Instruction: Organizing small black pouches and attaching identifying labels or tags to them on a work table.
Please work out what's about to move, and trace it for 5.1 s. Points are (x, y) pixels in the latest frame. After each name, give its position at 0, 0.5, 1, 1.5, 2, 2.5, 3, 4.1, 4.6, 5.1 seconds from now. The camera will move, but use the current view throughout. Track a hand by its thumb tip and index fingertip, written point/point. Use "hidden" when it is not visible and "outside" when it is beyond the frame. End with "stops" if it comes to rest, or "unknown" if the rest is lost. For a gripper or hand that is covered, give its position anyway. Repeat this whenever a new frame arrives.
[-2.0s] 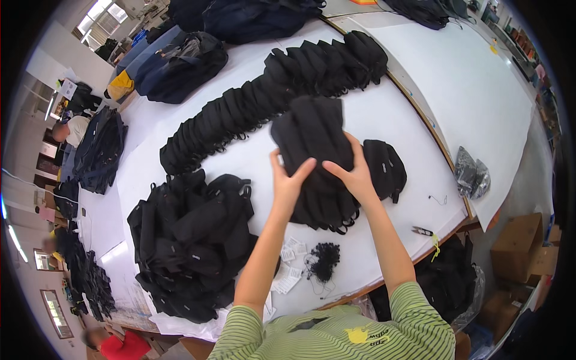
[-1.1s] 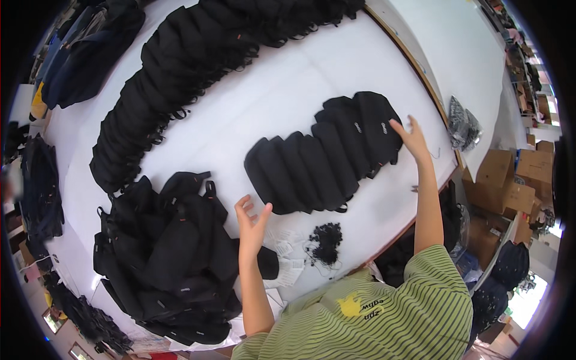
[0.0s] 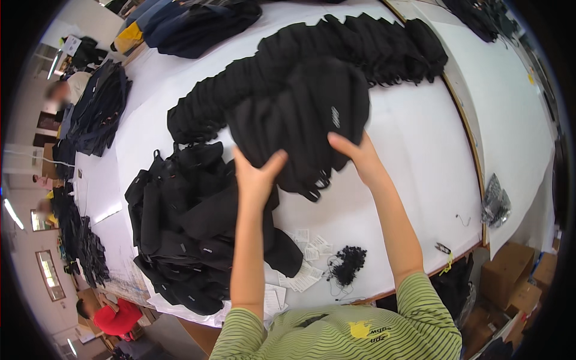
large stack of black pouches: (301, 121) (248, 72) (238, 79) hidden hidden hidden hidden hidden hidden hidden
dark hang tag with white card: hidden hidden hidden hidden hidden hidden hidden (273, 336) (280, 334) (288, 321)
black tag string: hidden hidden hidden hidden hidden (334, 281) (310, 312) (282, 331) (278, 326) (293, 317)
left hand: (285, 152)/(245, 136) (220, 79)/(197, 90) (258, 172)/(248, 159) (251, 226)/(247, 221) (252, 307)/(250, 300) (274, 297)/(249, 286) (275, 297)/(252, 288) (276, 335)/(277, 332) (273, 326)/(272, 324) (240, 269)/(237, 271)
right hand: (330, 136)/(332, 114) (266, 67)/(295, 45) (328, 257)/(332, 239) (325, 268)/(325, 256) (333, 274)/(334, 270) (329, 282)/(334, 281) (320, 309)/(320, 309) (283, 331)/(284, 330) (284, 331)/(285, 330) (294, 322)/(294, 320)

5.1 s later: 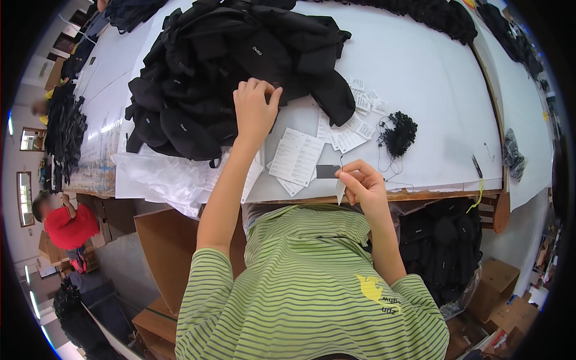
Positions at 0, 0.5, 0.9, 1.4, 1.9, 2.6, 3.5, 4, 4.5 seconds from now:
black zip pouch: (261, 56) (311, 129) (313, 136) (309, 135) (306, 140) (305, 142) (324, 164) (312, 172) (299, 187)
dark hang tag with white card: (329, 174) (342, 167) (328, 192) (339, 182) (332, 192) (335, 193) (351, 207) (348, 214) (326, 216)
black tag string: (341, 163) (323, 173) (310, 178) (320, 170) (323, 174) (326, 182) hidden hidden hidden
left hand: (278, 92)/(272, 93) (313, 176)/(315, 166) (298, 173)/(295, 173) (312, 173)/(312, 169) (316, 181)/(314, 176) (322, 191)/(319, 186) (314, 179)/(320, 171) (305, 186)/(317, 175) (289, 214)/(286, 197)
right hand: (341, 173)/(339, 174) (325, 175)/(323, 169) (319, 181)/(320, 179) (342, 162)/(344, 165) (329, 173)/(328, 176) (328, 173)/(330, 175) (347, 163)/(348, 157) (336, 172)/(337, 166) (338, 224)/(334, 200)

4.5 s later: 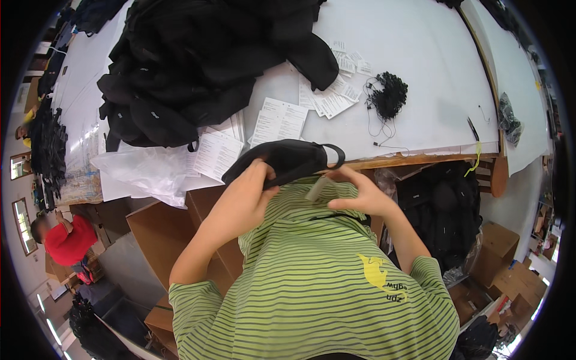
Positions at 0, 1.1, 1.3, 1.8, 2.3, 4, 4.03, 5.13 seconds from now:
black zip pouch: (281, 162) (299, 191) (300, 193) (329, 180) (335, 185) (305, 171) (303, 170) (292, 138)
dark hang tag with white card: (318, 190) (368, 121) (355, 120) hidden hidden hidden hidden hidden
left hand: (276, 192)/(271, 174) (290, 217)/(284, 203) (290, 219)/(285, 205) (317, 189)/(319, 178) (349, 98)/(352, 87) (318, 166)/(315, 141) (314, 161)/(311, 139) (254, 138)/(240, 116)
right hand: (331, 197)/(324, 171) (373, 117)/(362, 132) (364, 115)/(358, 140) (328, 183)/(339, 173) (349, 207)/(351, 192) (341, 118)/(349, 111) (338, 122)/(345, 115) (333, 147)/(334, 129)

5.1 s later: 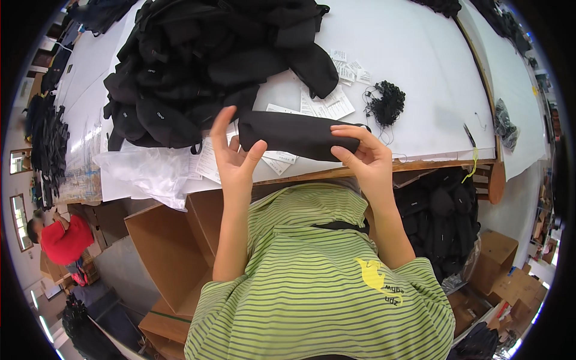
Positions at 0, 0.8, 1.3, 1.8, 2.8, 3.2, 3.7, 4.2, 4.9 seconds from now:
black zip pouch: (297, 136) (370, 31) (364, 32) stops
dark hang tag with white card: hidden hidden hidden (276, 132) (289, 152) (292, 158) (297, 160) (294, 163) (298, 183)
black tag string: hidden hidden hidden (375, 76) (345, 90) (336, 106) (332, 110) (312, 152) (312, 161)
left hand: (258, 138)/(245, 117) (293, 146)/(274, 119) (279, 138)/(256, 117) (269, 136)/(263, 134) (312, 160)/(282, 137) (313, 169)/(285, 139) (314, 165)/(286, 137) (306, 165)/(297, 149) (292, 159)/(304, 160)
right hand: (334, 150)/(335, 132) (368, 52)/(379, 45) (366, 103)/(369, 102) (374, 74)/(378, 76) (358, 88)/(365, 90) (353, 124)/(356, 116) (337, 129)/(341, 129) (316, 158)/(320, 153) (314, 163)/(316, 159)

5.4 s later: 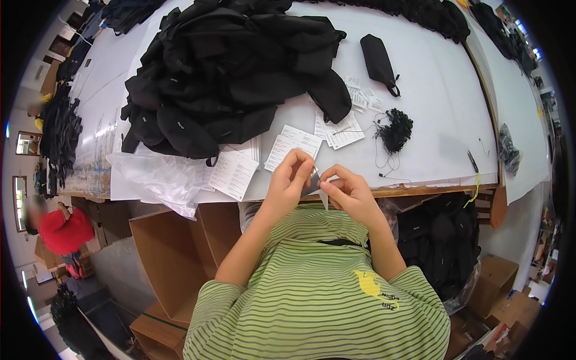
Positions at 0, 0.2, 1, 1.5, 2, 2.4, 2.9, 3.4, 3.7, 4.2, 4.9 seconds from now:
black zip pouch: hidden hidden (164, 32) (266, 138) (266, 145) (266, 147) (269, 146) (268, 147) (268, 150) (272, 159) (297, 160)
dark hang tag with white card: (314, 185) (321, 182) (319, 185) (328, 154) (330, 167) (331, 180) (330, 177) (329, 173) (329, 171) (323, 209) (339, 212)
black tag string: (318, 174) (332, 178) (329, 178) (318, 163) (311, 176) (328, 169) (327, 169) (325, 176) (327, 181) (325, 188) hidden
left hand: (313, 163)/(313, 168) (269, 92)/(259, 85) (178, 42)/(179, 43) (304, 166)/(306, 156) (299, 177)/(296, 173) (308, 176)/(307, 176) (319, 176)/(317, 173) (319, 176)/(316, 173) (321, 182)/(317, 178) (325, 188)/(321, 182) (239, 195)/(231, 183)
right hand: (323, 185)/(325, 186) (330, 187)/(331, 188) (328, 186)/(330, 186) (321, 168)/(323, 167) (319, 185)/(318, 178) (342, 173)/(344, 166) (336, 170)/(337, 176) (331, 175)/(330, 178) (331, 181)/(332, 182) (330, 183)/(327, 188) (314, 157)/(313, 147)

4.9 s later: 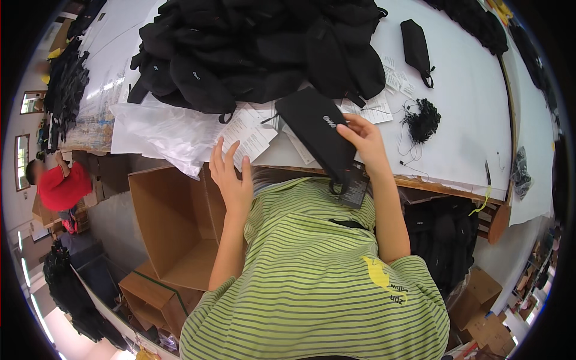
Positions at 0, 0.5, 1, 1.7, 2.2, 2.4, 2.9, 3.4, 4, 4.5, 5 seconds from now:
black zip pouch: (318, 129) (355, 128) (357, 133) (352, 145) (334, 158) (334, 160) (316, 150) (308, 181) (325, 191) (363, 201) (375, 177)
dark hang tag with white card: (354, 192) (365, 193) (369, 198) (367, 198) (359, 203) (359, 204) (369, 195) (413, 135) (368, 139) hidden hidden
black tag string: hidden hidden hidden hidden hidden hidden (369, 164) (373, 153) hidden hidden hidden
white printed leaflet: (245, 138) (259, 116) (262, 117) (320, 144) hidden hidden hidden hidden hidden hidden hidden
left hand: (250, 157)/(242, 143) (273, 139)/(257, 117) (270, 142)/(260, 114) (328, 158)/(327, 140) (321, 165)/(332, 153) (318, 166)/(332, 157) (305, 167)/(302, 156) (292, 196)/(292, 187) (309, 200)/(309, 190) (351, 203)/(355, 197) (388, 78)/(388, 73)
right hand: (337, 129)/(336, 118) (377, 130)/(361, 124) (376, 133)/(368, 133) (377, 141)/(360, 133) (352, 153)/(339, 150) (353, 152)/(339, 149) (366, 206)/(347, 196) (433, 156)/(417, 145) (380, 139)/(373, 146) (370, 199)/(376, 194) (386, 209)/(397, 201)

